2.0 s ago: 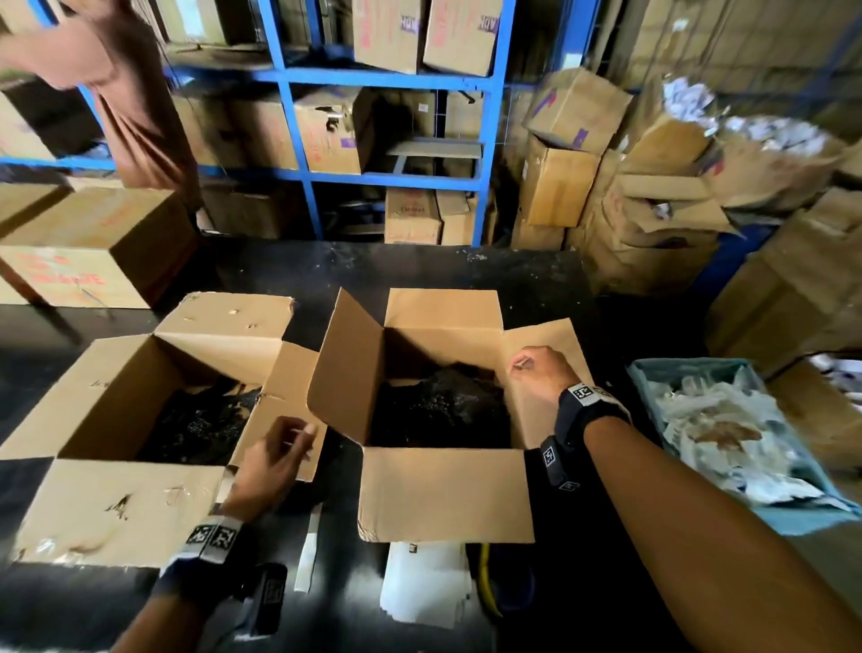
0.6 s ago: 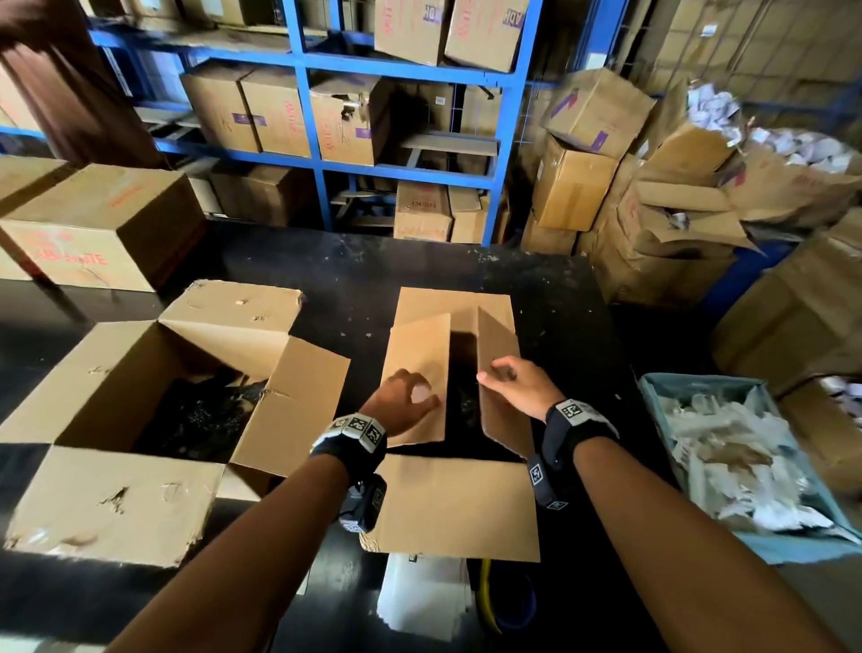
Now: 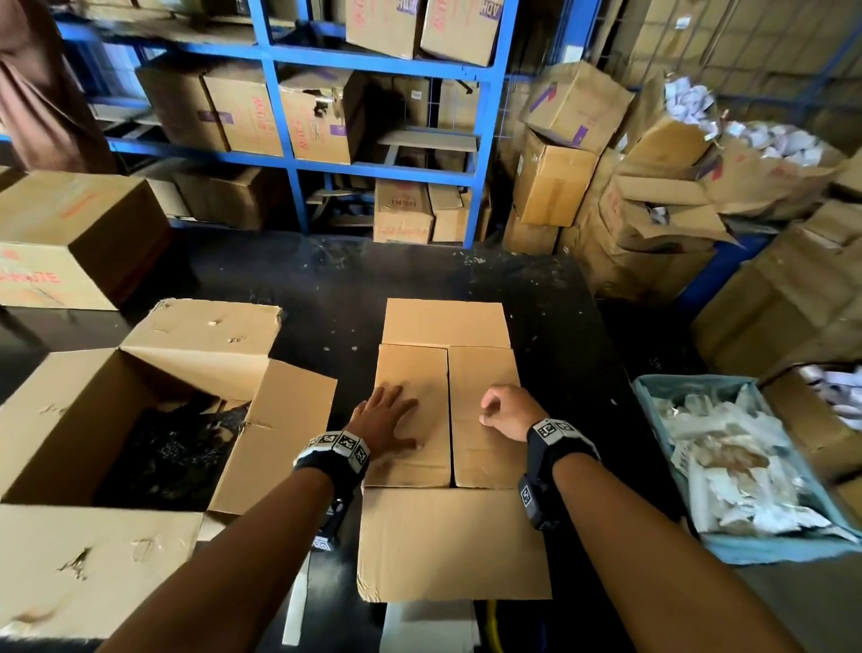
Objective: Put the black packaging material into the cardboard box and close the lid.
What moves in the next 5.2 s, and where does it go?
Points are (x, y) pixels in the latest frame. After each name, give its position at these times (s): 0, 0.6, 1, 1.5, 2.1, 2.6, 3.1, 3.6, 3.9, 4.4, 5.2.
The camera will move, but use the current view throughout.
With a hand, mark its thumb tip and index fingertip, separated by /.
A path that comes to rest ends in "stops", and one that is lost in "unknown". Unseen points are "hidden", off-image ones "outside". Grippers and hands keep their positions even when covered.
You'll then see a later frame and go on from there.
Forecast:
small brown cardboard box: (448, 431) (450, 425) (450, 435) (449, 443) (446, 456) (448, 457) (449, 429) (447, 432) (441, 443) (447, 439) (446, 437)
left hand: (420, 446)/(416, 398) (419, 405)/(411, 362) (410, 397)/(379, 330) (420, 369)/(400, 304) (412, 417)/(413, 398) (433, 432)/(408, 375) (466, 403)/(401, 353) (397, 365)/(391, 339) (325, 372)/(324, 335) (357, 428)/(347, 389) (379, 410)/(372, 368)
right hand: (482, 419)/(484, 412) (495, 321)/(517, 312) (518, 352)/(508, 345) (503, 376)/(511, 343) (519, 415)/(505, 387) (501, 402)/(506, 385) (477, 354)/(500, 320) (437, 380)/(446, 387) (490, 355)/(485, 341) (564, 381)/(565, 376) (503, 311)/(512, 298)

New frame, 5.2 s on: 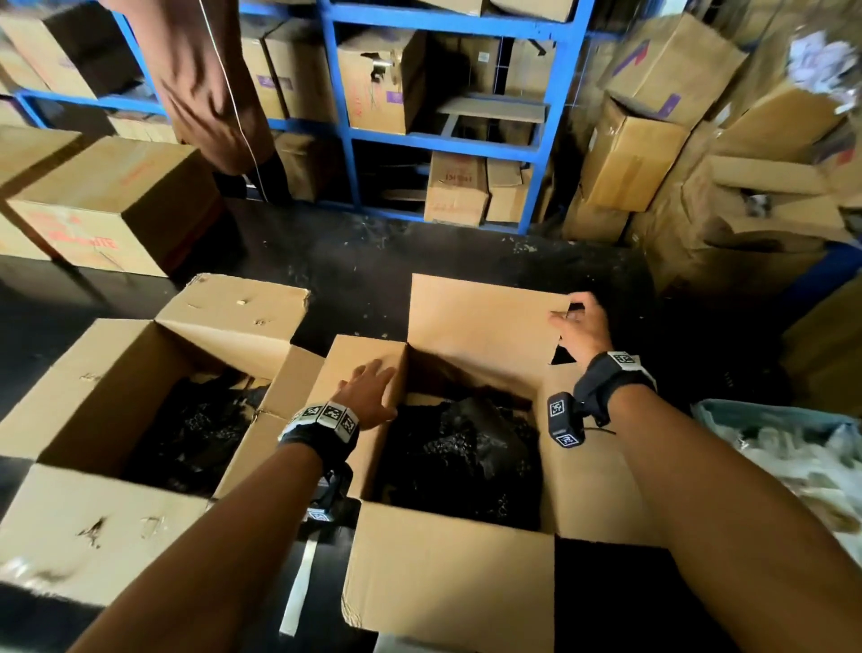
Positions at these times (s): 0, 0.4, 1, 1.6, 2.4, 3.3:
small brown cardboard box: (465, 451) (462, 477) (464, 468) (467, 470) (469, 456) (486, 421)
left hand: (396, 413)/(394, 367) (374, 468)/(380, 419) (371, 501)/(369, 491) (381, 468)/(306, 412) (451, 466)/(455, 453) (458, 393)/(423, 339)
right hand: (546, 318)/(558, 303) (541, 432)/(532, 401) (585, 476)/(551, 452) (632, 451)/(628, 426) (524, 482)/(530, 445) (547, 420)/(565, 383)

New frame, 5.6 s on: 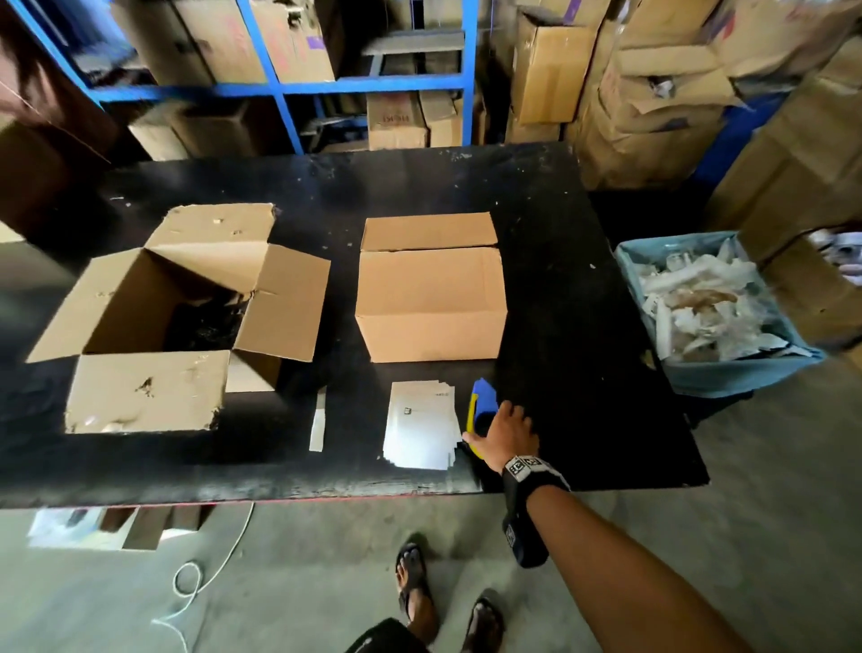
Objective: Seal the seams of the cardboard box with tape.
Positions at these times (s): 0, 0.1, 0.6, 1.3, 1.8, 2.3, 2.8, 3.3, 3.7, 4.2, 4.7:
blue and yellow tape dispenser: (482, 415) (483, 416) (464, 349) (433, 236) (418, 231) (411, 231) (404, 239) (442, 231) (437, 232) (437, 243) (447, 246)

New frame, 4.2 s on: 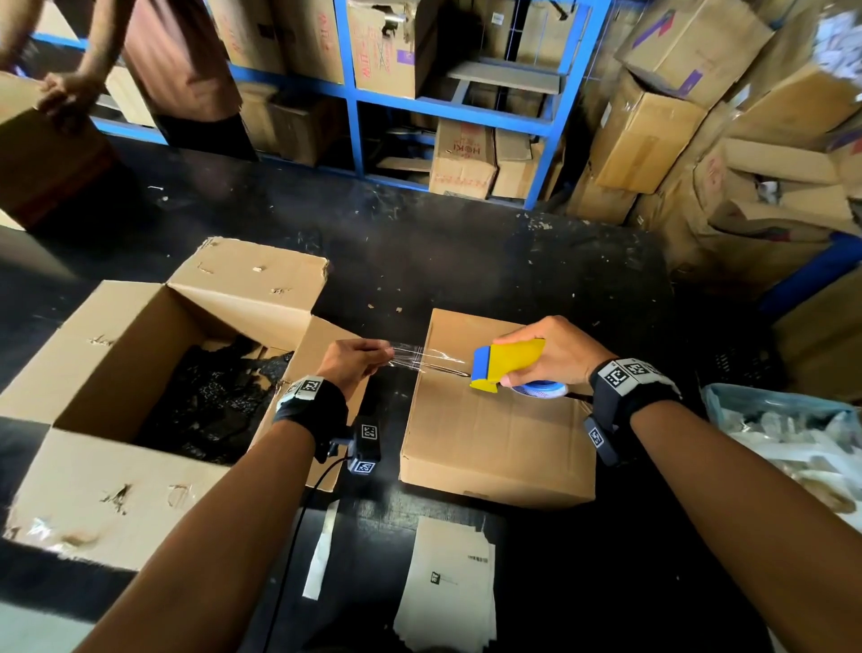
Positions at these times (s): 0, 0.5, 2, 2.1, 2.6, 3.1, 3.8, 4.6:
blue and yellow tape dispenser: (516, 366) (525, 369) (520, 380) (520, 380) (517, 379) (520, 382) (593, 398) (615, 398)
left hand: (394, 352)/(391, 348) (406, 351)/(402, 345) (414, 379)/(406, 387) (413, 385)/(391, 389) (427, 391)/(402, 362) (486, 413)/(464, 369) (480, 410)/(464, 366) (532, 416)/(523, 380)
right hand: (502, 385)/(496, 345) (517, 385)/(510, 347) (507, 396)/(502, 360) (506, 395)/(502, 359) (504, 395)/(500, 359) (506, 397)/(508, 377) (581, 412)/(572, 383) (603, 412)/(601, 397)

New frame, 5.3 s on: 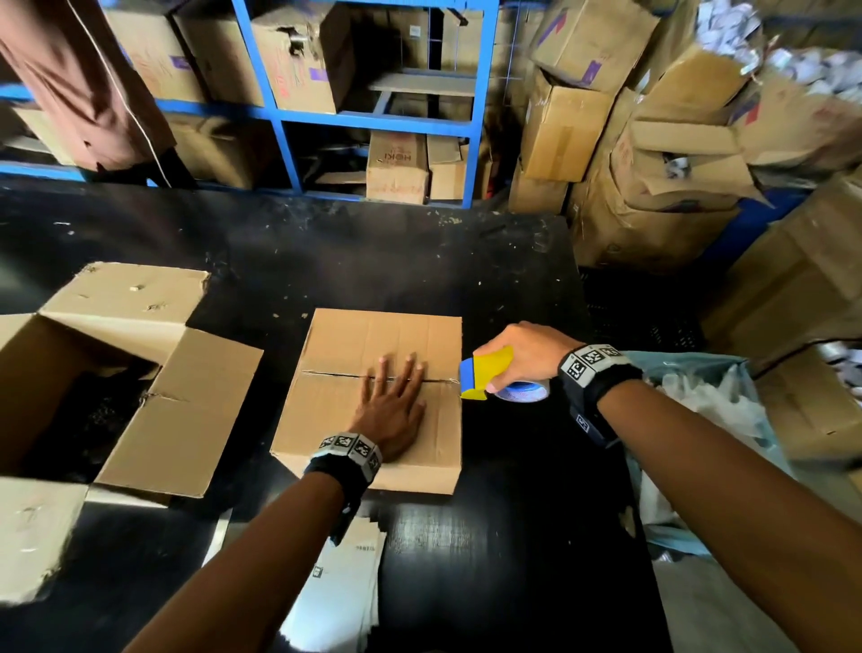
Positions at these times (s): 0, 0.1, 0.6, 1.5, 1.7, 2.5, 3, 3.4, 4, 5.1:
blue and yellow tape dispenser: (498, 374) (499, 376) (495, 373) (523, 385) (499, 390) (511, 400) (512, 463) (460, 539) (442, 541) (447, 569)
left hand: (425, 398)/(423, 363) (449, 400)/(449, 366) (451, 399)/(448, 368) (452, 399)/(454, 366) (453, 399)/(456, 366) (461, 380)/(455, 340) (449, 421)/(430, 380) (366, 457)/(364, 413) (328, 454)/(334, 415) (319, 408)/(291, 379)
right hand: (488, 392)/(482, 371) (493, 393)/(491, 375) (510, 384)/(493, 377) (509, 392)/(524, 381) (483, 402)/(490, 382) (504, 402)/(505, 396) (509, 467)/(503, 440) (457, 554)/(462, 530) (425, 575)/(434, 542) (411, 334)/(429, 315)

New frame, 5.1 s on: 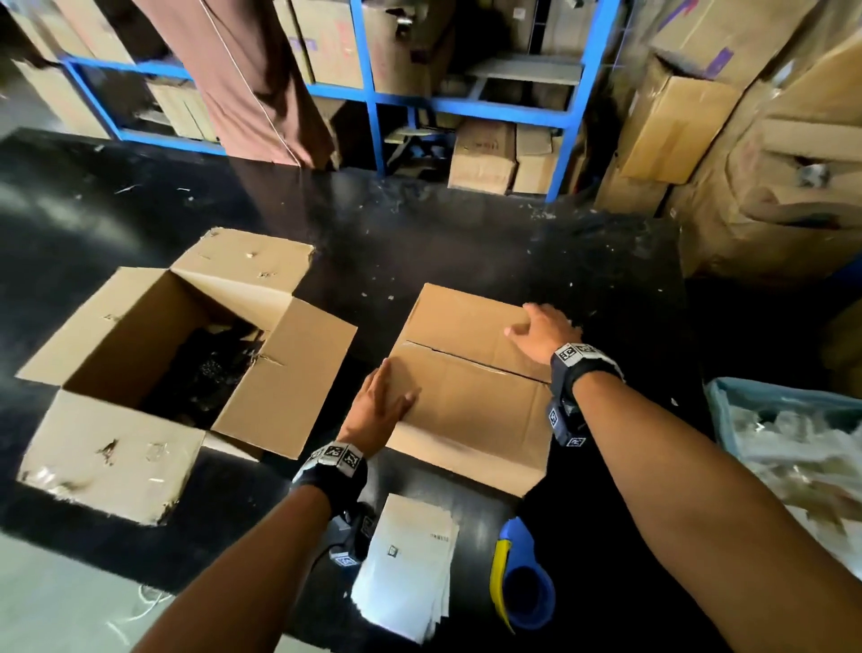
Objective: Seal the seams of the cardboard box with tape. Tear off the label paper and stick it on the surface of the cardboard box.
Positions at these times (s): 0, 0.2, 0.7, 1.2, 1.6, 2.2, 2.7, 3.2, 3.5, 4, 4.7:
small brown cardboard box: (471, 386) (469, 377) (486, 397) (484, 396) (485, 397) (483, 399) (485, 397) (480, 404) stops
white label sheet: (404, 565) (404, 565) (404, 565) (404, 565) (404, 565) (410, 564) (403, 566) (399, 481) (417, 397) (427, 321) (416, 347)
left hand: (413, 392)/(386, 360) (408, 361)/(368, 333) (436, 394)/(400, 367) (434, 387)/(406, 366) (385, 447)/(385, 452) (384, 569)/(373, 557) (372, 553)/(369, 547) (375, 460)/(380, 464) (387, 388)/(390, 384) (379, 322)/(381, 313) (402, 335)/(409, 324)
right hand: (508, 330)/(526, 313) (529, 335)/(562, 320) (545, 398)/(575, 407) (544, 418)/(578, 411) (465, 455)/(491, 416) (457, 490)/(474, 439) (456, 488)/(476, 434) (437, 434)/(444, 462) (453, 384)/(458, 373) (464, 332)/(475, 319) (424, 321)/(424, 316)

